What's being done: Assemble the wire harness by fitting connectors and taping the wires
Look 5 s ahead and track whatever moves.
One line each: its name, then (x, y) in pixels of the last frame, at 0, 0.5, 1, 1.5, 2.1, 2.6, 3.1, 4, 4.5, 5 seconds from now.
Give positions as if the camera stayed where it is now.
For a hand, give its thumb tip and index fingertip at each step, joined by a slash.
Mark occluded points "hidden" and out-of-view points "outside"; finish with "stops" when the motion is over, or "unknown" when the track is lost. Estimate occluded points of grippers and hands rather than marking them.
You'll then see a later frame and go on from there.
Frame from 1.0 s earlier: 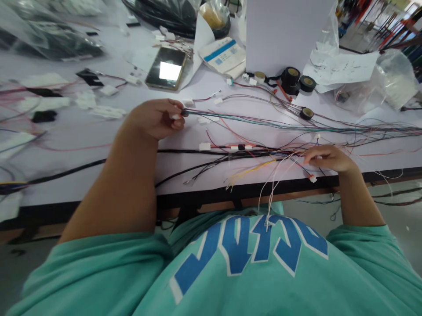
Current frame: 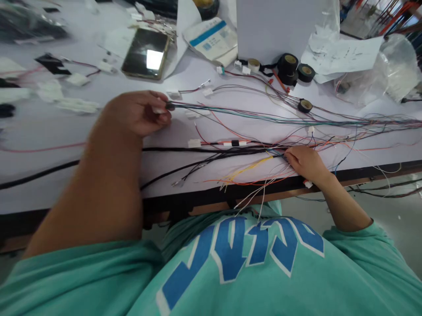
right hand: (287, 154)/(283, 157) (282, 149)/(281, 151) (285, 141)/(280, 143) (287, 142)/(279, 145) (284, 141)/(284, 144) (282, 141)/(283, 143) stops

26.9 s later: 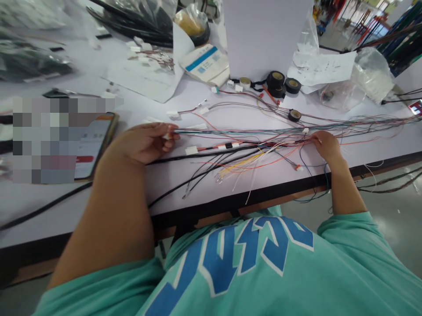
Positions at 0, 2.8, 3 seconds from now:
right hand: (313, 139)/(307, 139) (301, 141)/(299, 144) (299, 139)/(299, 139)

